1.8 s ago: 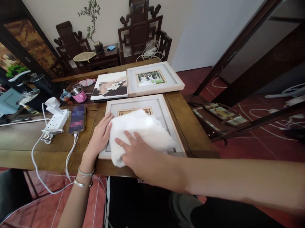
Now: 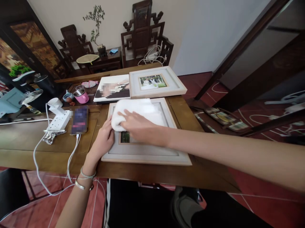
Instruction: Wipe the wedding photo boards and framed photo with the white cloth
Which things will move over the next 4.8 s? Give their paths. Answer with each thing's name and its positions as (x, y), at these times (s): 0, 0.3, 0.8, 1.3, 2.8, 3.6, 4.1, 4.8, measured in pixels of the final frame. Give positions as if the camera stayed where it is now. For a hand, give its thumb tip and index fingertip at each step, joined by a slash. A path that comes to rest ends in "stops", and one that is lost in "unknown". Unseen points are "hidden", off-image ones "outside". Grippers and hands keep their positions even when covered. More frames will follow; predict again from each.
white fluffy cloth: (137, 115) (126, 108) (161, 103) (139, 104) (171, 112) (168, 104) (188, 157) (170, 119)
right hand: (130, 128)/(122, 128) (121, 119)/(116, 122) (151, 115)/(145, 118) (135, 116)/(130, 120) (169, 125)/(161, 126) (168, 117)/(159, 117) (168, 181)/(160, 178) (160, 141)/(152, 138)

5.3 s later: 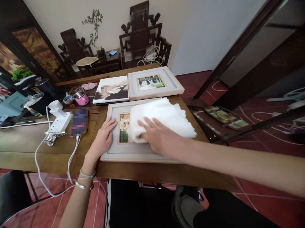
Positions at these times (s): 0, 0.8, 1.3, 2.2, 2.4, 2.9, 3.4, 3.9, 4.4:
white fluffy cloth: (161, 121) (151, 129) (149, 115) (139, 115) (140, 131) (136, 113) (135, 137) (133, 121) (136, 139)
left hand: (112, 131)/(120, 122) (111, 131)/(120, 122) (112, 131)/(121, 122) (114, 128)/(116, 117) stops
right hand: (152, 142)/(142, 137) (145, 153)/(134, 148) (143, 136)/(133, 133) (130, 133)/(125, 131) (131, 157)/(124, 151) (128, 132)/(121, 127) (128, 169)/(120, 161) (122, 139)/(117, 135) (131, 175)/(122, 166)

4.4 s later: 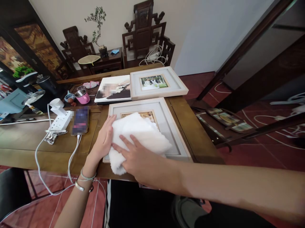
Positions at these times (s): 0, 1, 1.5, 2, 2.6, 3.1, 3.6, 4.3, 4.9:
white fluffy cloth: (138, 140) (153, 159) (169, 155) (194, 143) (167, 148) (185, 111) (182, 148) (133, 115) (162, 102)
left hand: (111, 126)/(116, 116) (116, 129)/(119, 121) (117, 130)/(120, 121) (114, 129)/(121, 122) (114, 129)/(121, 122) (114, 129)/(121, 122) (114, 130)/(120, 121) (115, 132)/(109, 112) (113, 131)/(118, 118)
right hand: (132, 176)/(123, 167) (122, 180)/(124, 177) (142, 181)/(141, 176) (184, 177)/(176, 182) (155, 181)/(150, 176) (177, 128)/(169, 130) (165, 182)/(151, 171) (125, 133)/(119, 130) (150, 117)/(145, 118)

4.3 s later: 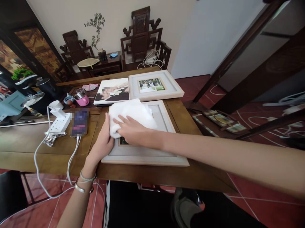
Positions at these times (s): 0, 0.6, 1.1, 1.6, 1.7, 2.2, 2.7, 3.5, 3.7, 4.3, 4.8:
white fluffy cloth: (132, 117) (160, 104) (155, 103) (184, 118) (191, 122) (173, 98) (182, 137) (179, 141) (170, 135) (172, 139) (158, 105)
left hand: (115, 134)/(109, 114) (112, 132)/(117, 120) (115, 132)/(119, 123) stops
right hand: (124, 135)/(118, 132) (149, 119)/(143, 120) (156, 113)/(150, 118) unknown

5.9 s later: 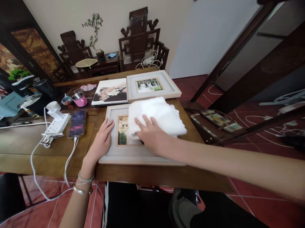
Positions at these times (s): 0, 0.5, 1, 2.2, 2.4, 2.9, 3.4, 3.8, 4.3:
white fluffy cloth: (156, 118) (146, 129) (144, 125) (140, 138) (135, 110) (138, 140) (155, 142) (166, 142) (180, 112)
left hand: (111, 132)/(117, 123) (112, 132)/(117, 123) (112, 132)/(117, 123) (112, 130)/(116, 122) (111, 129)/(114, 118) (111, 129)/(111, 118) (110, 131)/(115, 120) (110, 131)/(116, 122) (111, 132)/(117, 122)
right hand: (148, 141)/(139, 135) (143, 150)/(132, 146) (136, 143)/(130, 143) (136, 154)/(126, 153) (129, 127)/(121, 125) (136, 173)/(122, 164) (148, 175)/(133, 166) (165, 181)/(147, 172) (177, 129)/(170, 136)

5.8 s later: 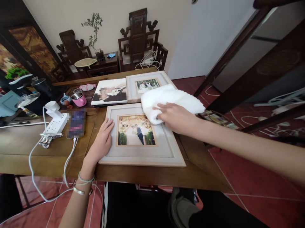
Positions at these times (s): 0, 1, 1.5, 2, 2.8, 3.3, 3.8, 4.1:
white fluffy cloth: (169, 104) (159, 107) (159, 115) (160, 124) (153, 110) (150, 135) (148, 117) (153, 154)
right hand: (167, 118)/(160, 121) (156, 124)/(147, 121) unknown

